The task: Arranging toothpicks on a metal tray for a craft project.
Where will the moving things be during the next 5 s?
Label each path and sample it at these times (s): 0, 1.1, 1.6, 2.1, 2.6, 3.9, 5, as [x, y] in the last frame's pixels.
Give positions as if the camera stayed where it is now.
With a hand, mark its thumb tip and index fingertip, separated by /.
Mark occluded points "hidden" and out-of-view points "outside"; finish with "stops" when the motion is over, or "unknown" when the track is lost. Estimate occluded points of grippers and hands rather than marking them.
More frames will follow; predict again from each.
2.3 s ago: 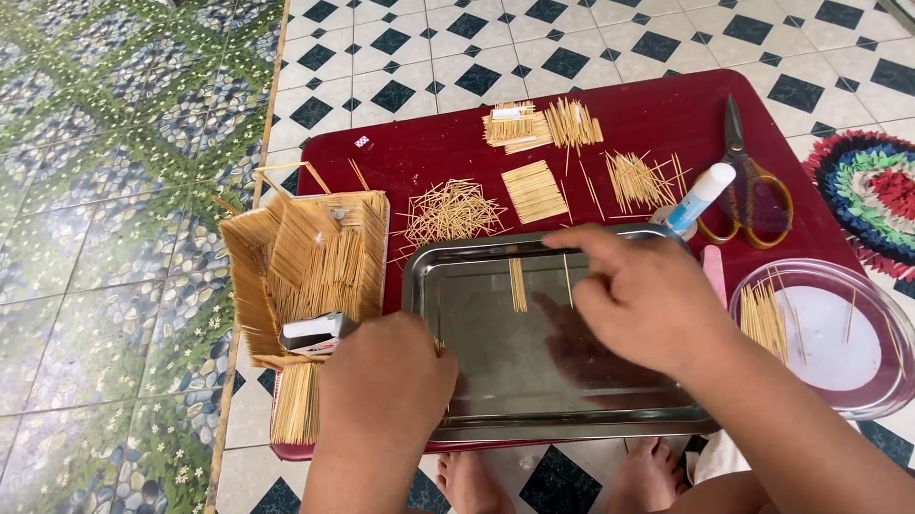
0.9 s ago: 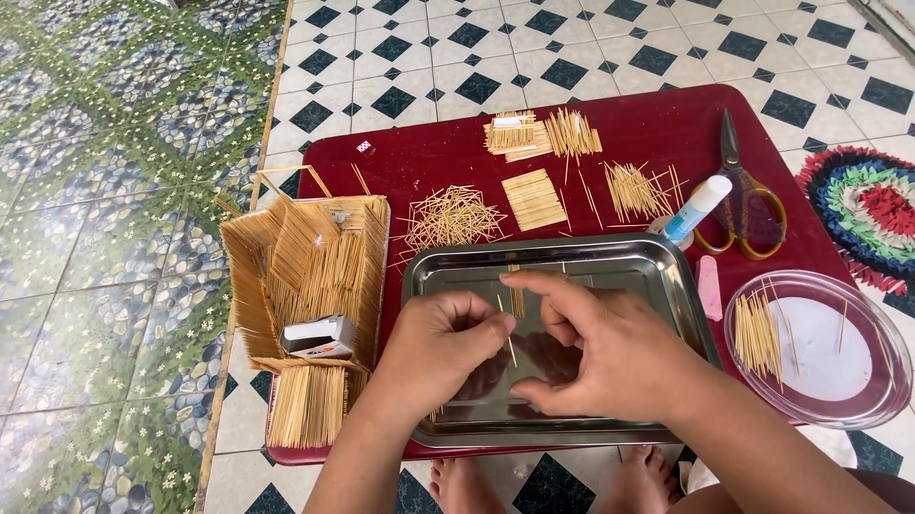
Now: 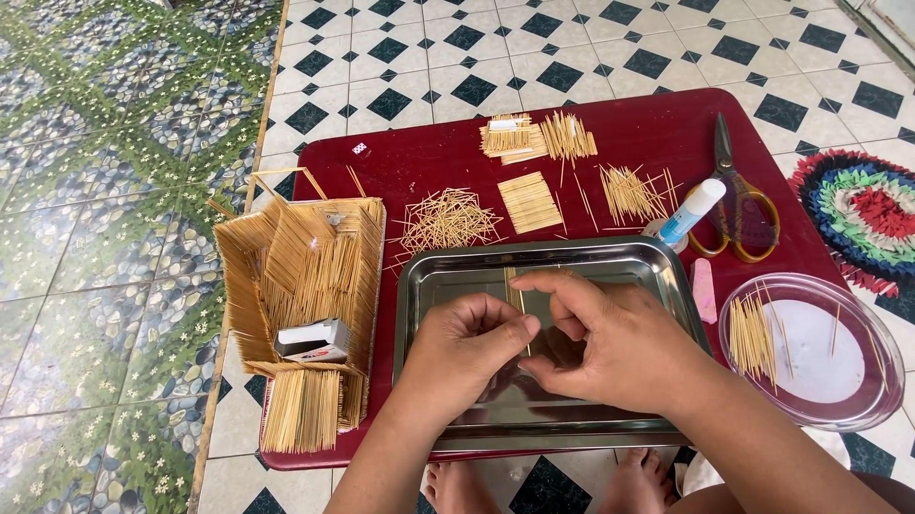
left hand: [525, 327]/[523, 337] [524, 326]/[526, 336] [530, 332]/[527, 340] [530, 333]/[526, 343] [523, 327]/[524, 338] [437, 353]/[416, 361] [438, 365]/[421, 378]
right hand: [540, 370]/[520, 280] [536, 369]/[519, 276] [536, 366]/[520, 276] [536, 364]/[519, 277] [537, 367]/[524, 274] [486, 206]/[483, 202] [589, 295]/[572, 280]

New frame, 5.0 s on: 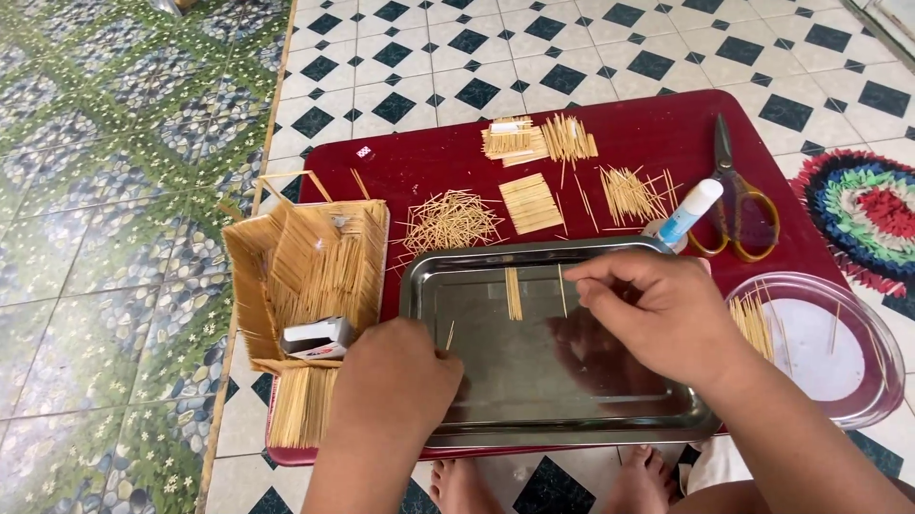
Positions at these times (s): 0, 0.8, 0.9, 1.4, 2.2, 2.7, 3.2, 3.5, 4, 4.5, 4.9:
wooden toothpick: [450, 337] [523, 314] [528, 319] [530, 323] [530, 318] [533, 323] [534, 324] [531, 323] [532, 322] [530, 320] [541, 333]
left hand: [438, 365]/[421, 378] [517, 330]/[522, 342] [523, 335]/[526, 346] [533, 329]/[534, 339] [528, 328]/[529, 338] [530, 331]/[533, 340] [529, 330]/[535, 338] [533, 330]/[534, 338] [533, 330]/[534, 339] [532, 328]/[533, 337] [542, 342]/[541, 351]
right hand: [588, 294]/[570, 280] [537, 379]/[524, 277] [538, 377]/[526, 283] [539, 376]/[527, 288] [539, 371]/[530, 283] [543, 371]/[530, 286] [542, 372]/[531, 289] [541, 370]/[532, 289] [538, 367]/[531, 288] [565, 343]/[538, 267] [557, 319]/[541, 305]

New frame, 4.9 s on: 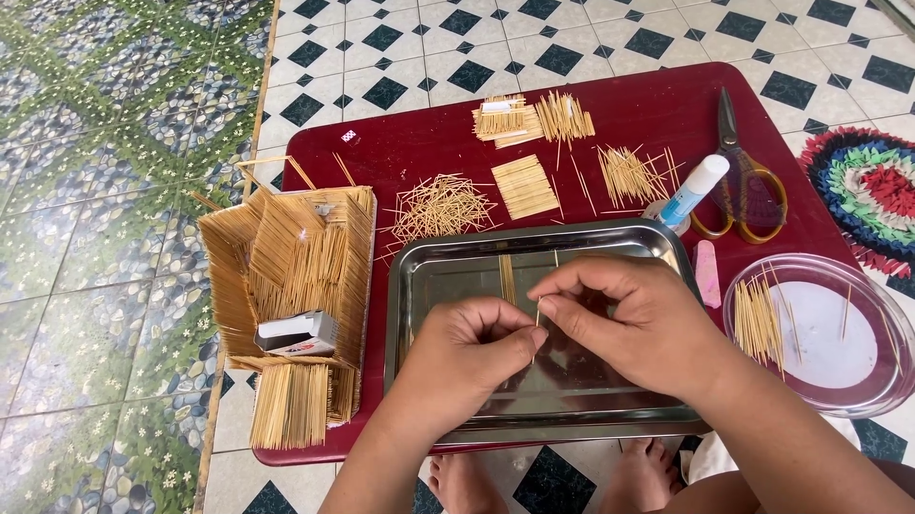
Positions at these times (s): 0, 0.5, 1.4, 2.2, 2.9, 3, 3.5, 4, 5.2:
wooden toothpick: [536, 330] [542, 275] [518, 285] [516, 282] [515, 279] stops
left hand: [537, 339]/[536, 349] [498, 316]/[493, 296] [501, 324]/[506, 280] [495, 331]/[507, 286] [493, 336]/[510, 287] [493, 336]/[511, 286] [489, 334]/[506, 291] stops
right hand: [552, 315]/[536, 301] [567, 284]/[569, 274] [535, 291]/[557, 309] [531, 304]/[554, 317] [531, 297]/[545, 307] [532, 296]/[544, 306] [558, 289]/[533, 267] [552, 306]/[544, 315] [553, 275]/[540, 276]

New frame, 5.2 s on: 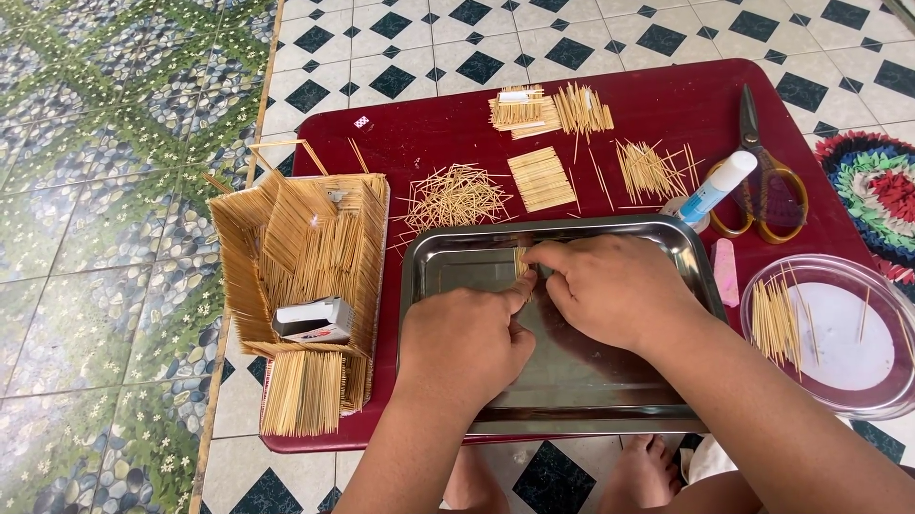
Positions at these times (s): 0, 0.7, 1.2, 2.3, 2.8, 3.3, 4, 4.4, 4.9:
right hand: [565, 273]/[550, 273] [559, 269]/[539, 266] [545, 280]/[537, 266] [555, 270]/[539, 263] [565, 267]/[534, 257] [560, 269]/[529, 270] [571, 255]/[528, 258] [570, 254]/[529, 254] [565, 260]/[534, 261]

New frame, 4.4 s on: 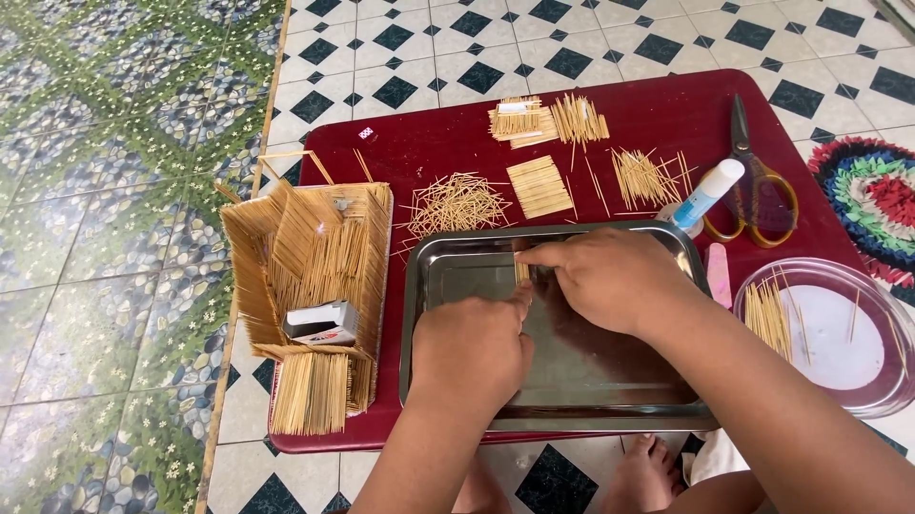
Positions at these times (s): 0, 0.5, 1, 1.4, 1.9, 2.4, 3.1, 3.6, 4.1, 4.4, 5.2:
left hand: [505, 333]/[517, 304] [509, 327]/[517, 308] [507, 330]/[516, 304] [510, 345]/[518, 315] [511, 341]/[512, 333] [507, 335]/[505, 343] [513, 350]/[519, 321] [508, 346]/[517, 323] [453, 340]/[450, 346] [436, 365]/[421, 366] [421, 369]/[412, 368]
right hand: [569, 258]/[530, 257] [564, 264]/[534, 264] [561, 266]/[535, 266] [564, 270]/[537, 272] [559, 281]/[540, 287] [560, 290]/[539, 299] [557, 283]/[543, 252] [555, 288]/[543, 264] [601, 256]/[573, 228] [612, 274]/[580, 263] [613, 272]/[585, 265]

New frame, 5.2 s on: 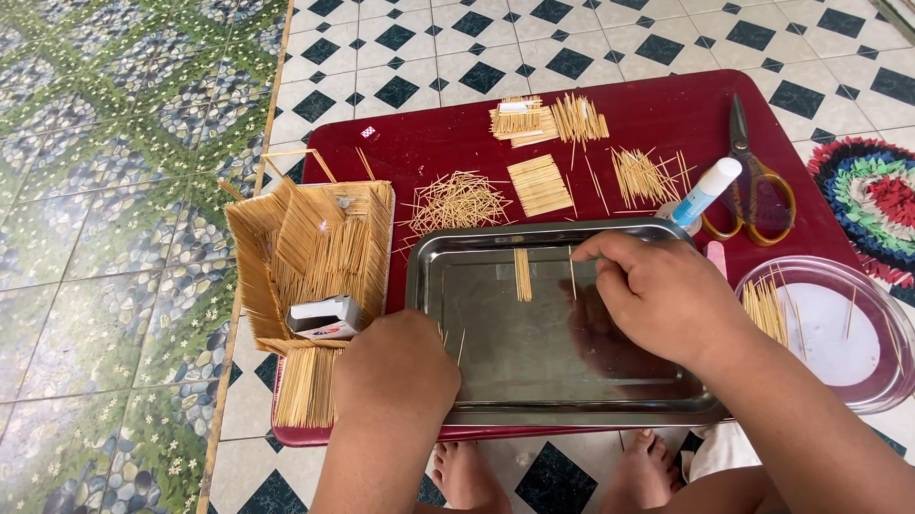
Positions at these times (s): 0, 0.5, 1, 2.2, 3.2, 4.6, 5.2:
wooden toothpick: [443, 338] [453, 330] [531, 297] [532, 315] [524, 300] [530, 305] [534, 306]
left hand: [423, 364]/[414, 364] [444, 349]/[431, 359] [525, 311]/[530, 311] [532, 317]/[530, 319] [523, 315]/[526, 312] [520, 311]/[524, 312] [539, 326]/[537, 330]
right hand: [613, 269]/[586, 262] [613, 271]/[585, 265] [571, 305]/[545, 265] [580, 317]/[531, 282] [576, 330]/[546, 313] [577, 324]/[556, 308] [549, 320]/[537, 316]

